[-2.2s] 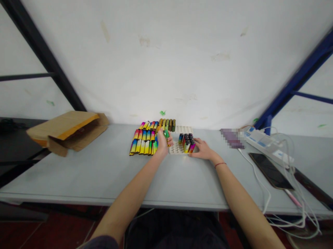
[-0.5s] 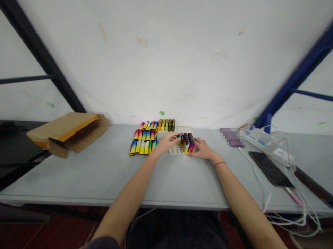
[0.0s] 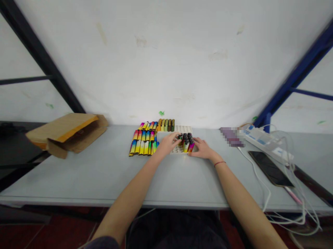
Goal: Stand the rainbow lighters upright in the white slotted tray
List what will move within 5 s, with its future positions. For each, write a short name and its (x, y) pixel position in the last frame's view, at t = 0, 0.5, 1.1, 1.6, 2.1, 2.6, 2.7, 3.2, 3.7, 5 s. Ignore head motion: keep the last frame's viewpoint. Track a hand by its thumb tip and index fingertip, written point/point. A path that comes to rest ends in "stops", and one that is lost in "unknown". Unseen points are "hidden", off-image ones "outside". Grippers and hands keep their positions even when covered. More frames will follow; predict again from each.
green and yellow lighter: (154, 147) (155, 149) (160, 133) (165, 134) (163, 135) (164, 135) (163, 135) (173, 133) (181, 141) (180, 141)
blue and yellow lighter: hidden (159, 147) (159, 147) (159, 147) (159, 147) (159, 147) (159, 147) (159, 147) (159, 147) (165, 131)
left hand: (181, 141)/(182, 136) (159, 144)/(150, 144) (164, 136)/(160, 137) (165, 126)/(168, 135) (162, 129)/(164, 136) (162, 129)/(164, 137) (161, 130)/(164, 136) (175, 131)/(174, 134) (182, 142)/(183, 139) (170, 131)/(168, 132)

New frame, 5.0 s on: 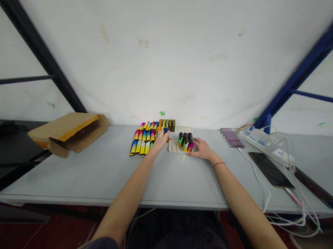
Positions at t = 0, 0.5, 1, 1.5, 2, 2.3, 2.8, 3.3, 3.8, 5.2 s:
blue and yellow lighter: (166, 131) (166, 137) (163, 137) (164, 137) (177, 135) (181, 141) stops
red and yellow lighter: (155, 146) (155, 146) (155, 146) (155, 146) (155, 146) (155, 146) (155, 146) (155, 146) (156, 149) (162, 134)
left hand: (170, 131)/(168, 132) (163, 129)/(166, 139) (161, 132)/(164, 140) (163, 133)/(164, 140) (179, 136)/(178, 135) (181, 142)/(182, 140) (182, 144)/(183, 138) (154, 138)/(152, 139) (159, 151)/(157, 147) (161, 129)/(164, 136)

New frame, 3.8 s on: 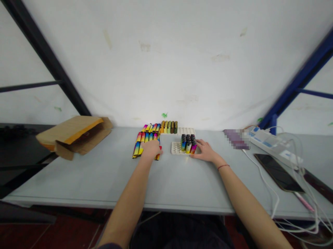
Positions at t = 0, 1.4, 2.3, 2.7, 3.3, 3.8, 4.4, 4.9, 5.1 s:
red and yellow lighter: (159, 151) (163, 137) (165, 138) (175, 135) (185, 143) (185, 148) stops
green and yellow lighter: (154, 150) (154, 150) (154, 150) (154, 150) (154, 150) (154, 150) (161, 153) (168, 144) (172, 140)
left hand: (162, 153)/(160, 149) (164, 130)/(166, 138) (165, 130)/(169, 138) (177, 134)/(176, 133) (184, 143)/(185, 138) (182, 144)/(185, 136) (161, 150)/(157, 148) (170, 148)/(166, 146) (176, 142)/(173, 142)

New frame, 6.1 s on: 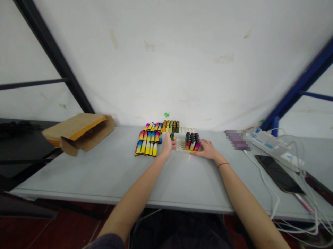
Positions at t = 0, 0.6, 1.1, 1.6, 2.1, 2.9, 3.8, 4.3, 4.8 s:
green and yellow lighter: (172, 137) (174, 137) (181, 138) stops
silver and yellow lighter: (155, 149) (155, 149) (155, 149) (155, 149) (155, 151) (171, 149) (172, 136) (169, 137) (169, 136)
left hand: (171, 131)/(173, 139) (174, 130)/(176, 137) (181, 137)/(183, 135) (172, 140)/(173, 137) (159, 150)/(156, 147) (169, 153)/(170, 150) (173, 126)/(174, 137) (167, 132)/(170, 140) (167, 132)/(169, 139)

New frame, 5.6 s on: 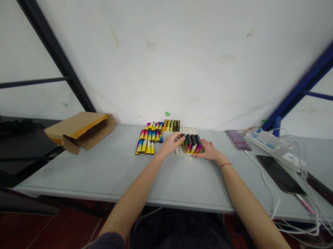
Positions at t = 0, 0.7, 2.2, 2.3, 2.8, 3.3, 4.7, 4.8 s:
silver and yellow lighter: (152, 148) (152, 148) (161, 152) (161, 152) (164, 146) (166, 137) (170, 138) (170, 138)
left hand: (185, 138)/(185, 136) (183, 140)/(183, 137) (165, 149)/(158, 148) (165, 150)/(158, 148) (166, 144)/(165, 146) (168, 128)/(167, 132) (169, 131)/(171, 140) (168, 132)/(171, 140)

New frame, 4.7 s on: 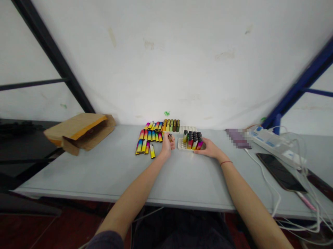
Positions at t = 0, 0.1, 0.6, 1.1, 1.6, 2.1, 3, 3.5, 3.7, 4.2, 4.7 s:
silver and yellow lighter: (170, 138) (170, 138) (177, 136) (184, 141) stops
silver and yellow lighter: (152, 151) (152, 151) (152, 151) (152, 151) (152, 151) (152, 151) (167, 145) (171, 139) (169, 137) (166, 137) (169, 138)
left hand: (168, 131)/(171, 140) (168, 132)/(170, 139) (181, 135)/(180, 135) (186, 141)/(186, 138) (182, 140)/(184, 135) (152, 147)/(150, 145) (172, 143)/(169, 146) (171, 126)/(175, 135) (168, 126)/(172, 134) (165, 129)/(168, 139) (169, 132)/(171, 140)

